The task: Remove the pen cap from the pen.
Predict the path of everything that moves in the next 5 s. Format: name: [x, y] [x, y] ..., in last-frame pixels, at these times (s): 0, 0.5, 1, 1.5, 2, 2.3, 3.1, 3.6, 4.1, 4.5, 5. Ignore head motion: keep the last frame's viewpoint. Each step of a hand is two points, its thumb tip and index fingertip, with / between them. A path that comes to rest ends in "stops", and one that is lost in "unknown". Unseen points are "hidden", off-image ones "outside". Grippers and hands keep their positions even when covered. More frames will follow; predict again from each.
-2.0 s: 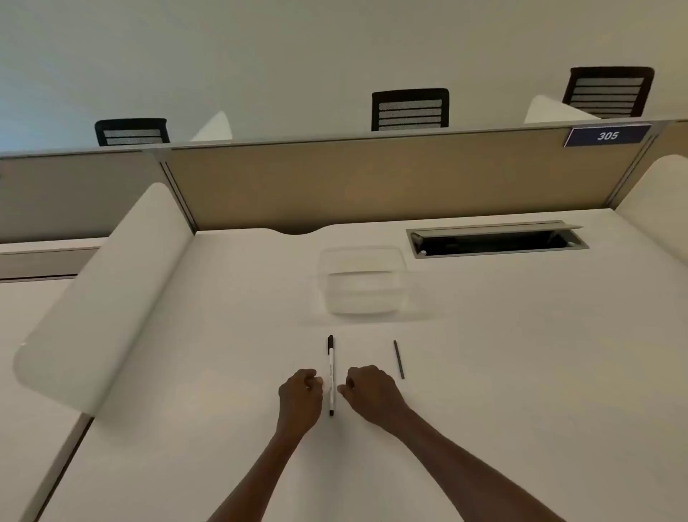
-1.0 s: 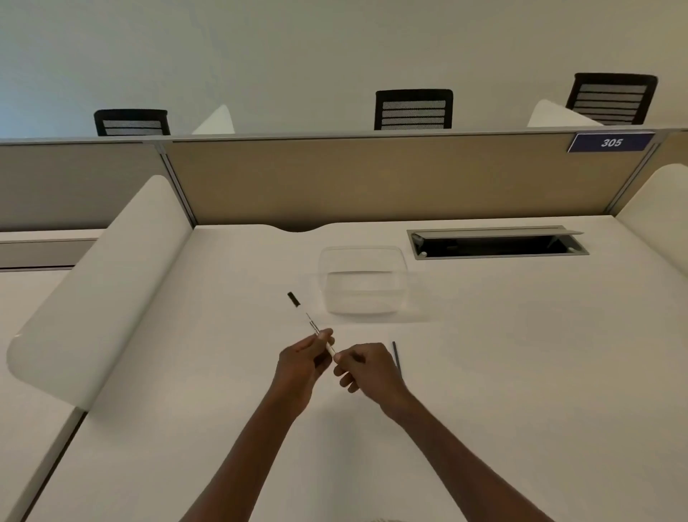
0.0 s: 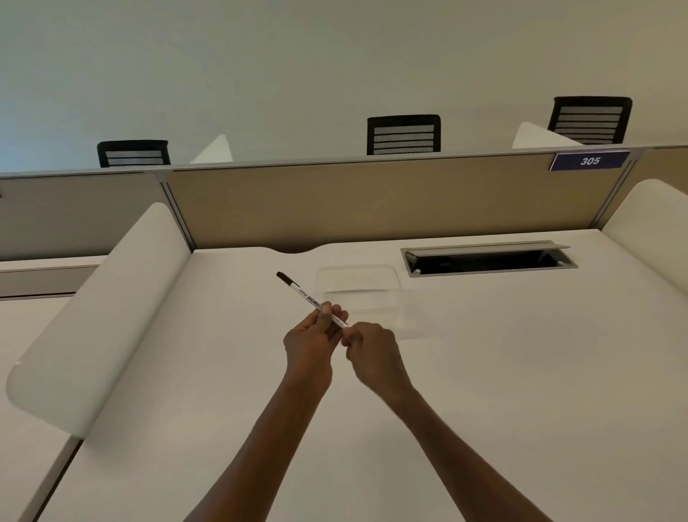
white pen with black cap: [315, 302] [308, 297] [312, 293] [306, 302] [311, 288] [308, 293] [304, 287] [303, 290] [301, 278] [300, 283] [302, 284]
left hand: [329, 308]/[337, 307] [325, 302]/[334, 302] [322, 299]/[332, 295] [324, 302]/[330, 304] [325, 297]/[334, 293] [323, 297]/[330, 297] [316, 291]/[329, 291] [320, 292]/[325, 294] [317, 284]/[326, 284] [312, 287]/[325, 290] [320, 288]/[326, 292]
right hand: [354, 334]/[345, 345] [354, 325]/[342, 335] [348, 311]/[334, 332] [349, 326]/[350, 334] [351, 311]/[343, 326] [346, 316]/[347, 325] [342, 301]/[329, 323] [342, 315]/[345, 323] [343, 302]/[335, 316] [332, 294]/[324, 319] [338, 304]/[338, 323]

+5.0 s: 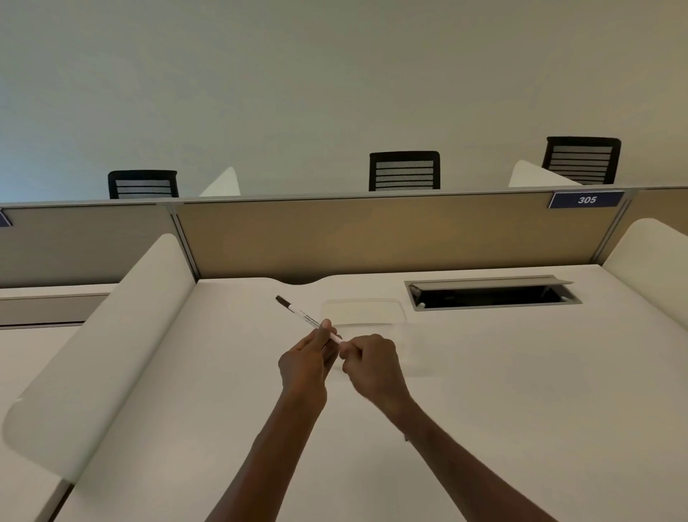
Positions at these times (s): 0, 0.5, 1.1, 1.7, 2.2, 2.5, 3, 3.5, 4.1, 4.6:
white pen with black cap: [312, 322] [311, 315] [323, 329] [325, 359] [317, 366] stops
left hand: [330, 326]/[336, 330] [335, 325]/[342, 323] [333, 336]/[339, 320] [348, 347]/[357, 334] [343, 349]/[351, 336] [343, 348]/[350, 336] [343, 349]/[350, 338] [341, 350]/[347, 339] [344, 351]/[349, 341] [344, 353]/[350, 344]
right hand: [347, 343]/[347, 363] [345, 337]/[344, 358] [360, 336]/[363, 350] [356, 334]/[372, 334] [368, 338]/[364, 340] [359, 320]/[370, 348] [356, 320]/[370, 345] [354, 320]/[368, 343] [357, 325]/[369, 350] [360, 326]/[370, 350]

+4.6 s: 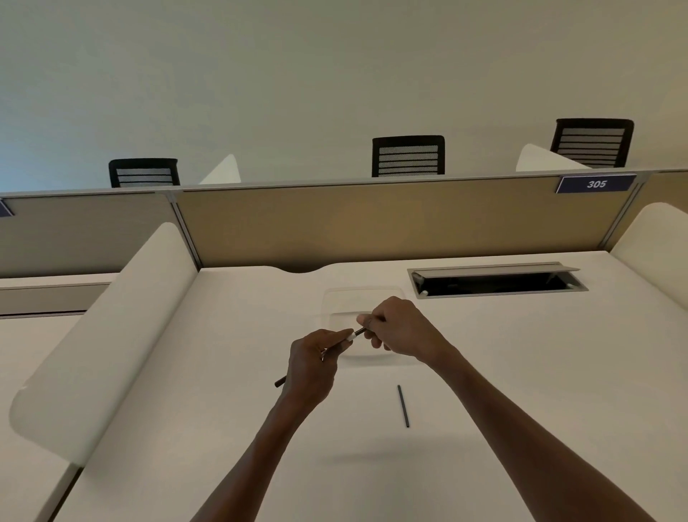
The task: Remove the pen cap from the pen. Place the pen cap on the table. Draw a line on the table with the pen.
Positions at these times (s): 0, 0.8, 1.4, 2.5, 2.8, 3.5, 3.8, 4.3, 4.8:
white pen with black cap: [317, 357] [318, 358] [320, 356] [313, 374] [316, 372] [340, 354] [342, 348] [353, 362] [358, 364]
short black pen end plug: [361, 330] [370, 317] [404, 317] [382, 404] [382, 405] hidden hidden hidden [378, 403]
left hand: [345, 341]/[351, 332] [340, 340]/[351, 331] [340, 339]/[345, 327] [334, 357]/[339, 347] [336, 356]/[341, 346] [334, 339]/[340, 326] [327, 338]/[331, 328] [303, 388]/[283, 364] [295, 421]/[267, 393]
right hand: [360, 315]/[371, 339] [375, 321]/[364, 318] [411, 321]/[405, 319] [382, 415]/[387, 414] [377, 416]/[391, 413] [345, 365]/[338, 380] [351, 359]/[349, 362] [366, 365]/[365, 367] [371, 354]/[385, 344]

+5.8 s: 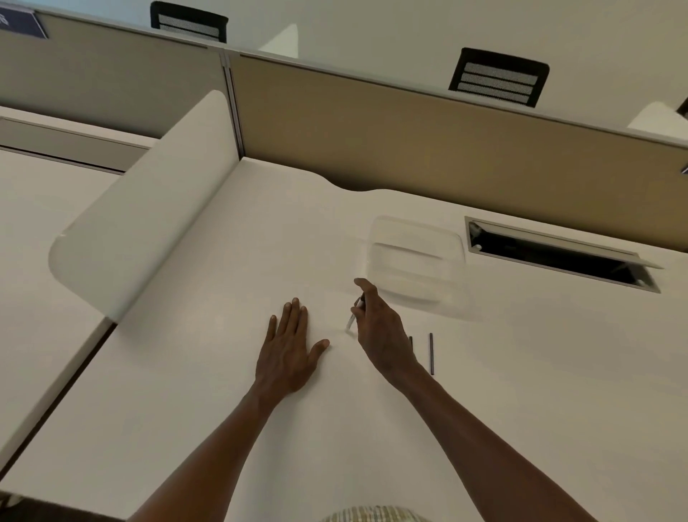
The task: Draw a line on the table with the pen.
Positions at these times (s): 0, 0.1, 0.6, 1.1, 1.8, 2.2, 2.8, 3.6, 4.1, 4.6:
right hand: [358, 309]/[357, 281] [360, 303]/[360, 275] [355, 312]/[350, 286] [357, 310]/[354, 281] [350, 310]/[345, 283] [353, 309]/[351, 278] [347, 314]/[340, 283] [351, 306]/[347, 275] [354, 297]/[355, 273] [345, 298]/[348, 269]

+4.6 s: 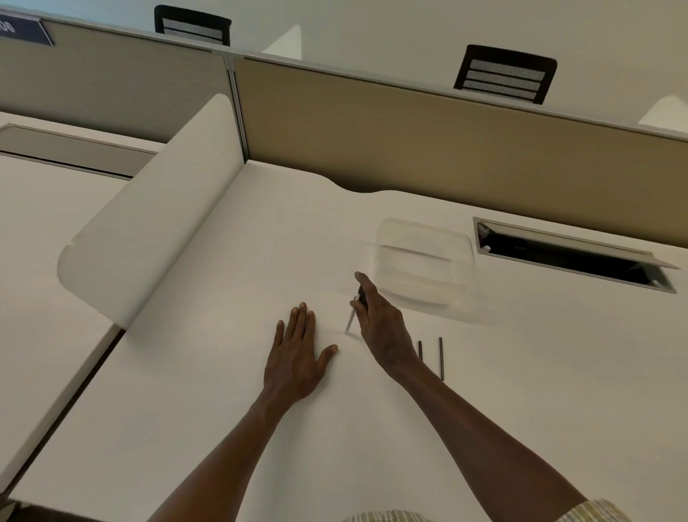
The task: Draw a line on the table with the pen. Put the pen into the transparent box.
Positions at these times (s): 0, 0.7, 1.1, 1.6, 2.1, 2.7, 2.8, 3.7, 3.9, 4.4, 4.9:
white pen with black cap: [356, 307] [352, 313] [362, 320] [363, 320] [357, 312] [363, 299] [363, 295] [367, 285] [362, 284] [347, 278] [330, 269]
thin dark ink refill: hidden hidden hidden hidden hidden [351, 331] [351, 329] [372, 318] [372, 318] [372, 318] [382, 296]
left hand: [332, 345]/[307, 311] [331, 344]/[307, 311] [331, 344]/[307, 311] [332, 345]/[307, 310] [332, 345]/[307, 311] [332, 344]/[307, 311] [332, 345]/[306, 311] [337, 328]/[315, 294] [355, 318]/[343, 286] [345, 298]/[351, 292] [330, 289]/[334, 280]
right hand: [353, 303]/[357, 274] [349, 316]/[349, 294] [359, 322]/[361, 294] [358, 325]/[360, 294] [354, 318]/[353, 284] [358, 303]/[366, 259] [358, 298]/[367, 253] [362, 282]/[365, 246] [356, 280]/[361, 244] [385, 257]/[383, 251] [389, 298]/[392, 306]

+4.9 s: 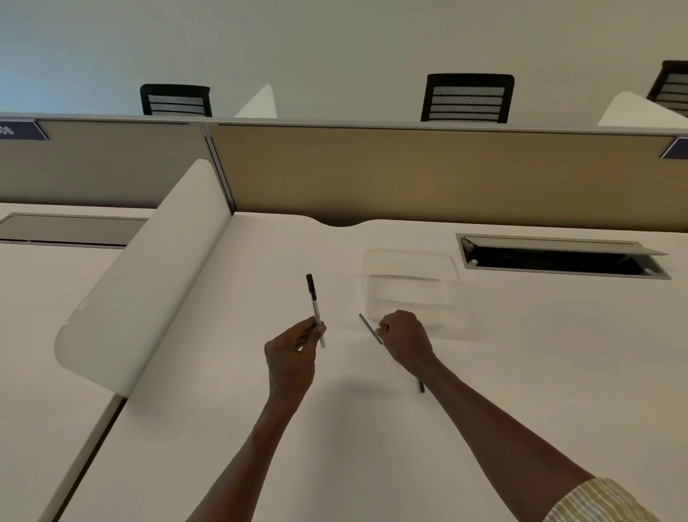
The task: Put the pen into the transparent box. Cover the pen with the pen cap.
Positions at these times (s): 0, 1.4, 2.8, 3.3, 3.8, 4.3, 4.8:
white pen with black cap: [316, 310] [330, 302] [338, 299] [341, 328] [333, 356] [337, 356] [340, 354]
thin dark ink refill: [371, 328] [402, 259] [404, 278] stops
left hand: [319, 329]/[321, 320] [334, 320]/[336, 311] [350, 317]/[351, 312] [347, 342]/[353, 345] [358, 353]/[367, 334] [352, 349]/[358, 340] [357, 347]/[362, 338]
right hand: [381, 328]/[385, 336] [420, 260]/[420, 267] [357, 335]/[349, 330] [376, 337]/[373, 337] [370, 335]/[364, 331] [402, 321]/[397, 329] [448, 351]/[456, 359]

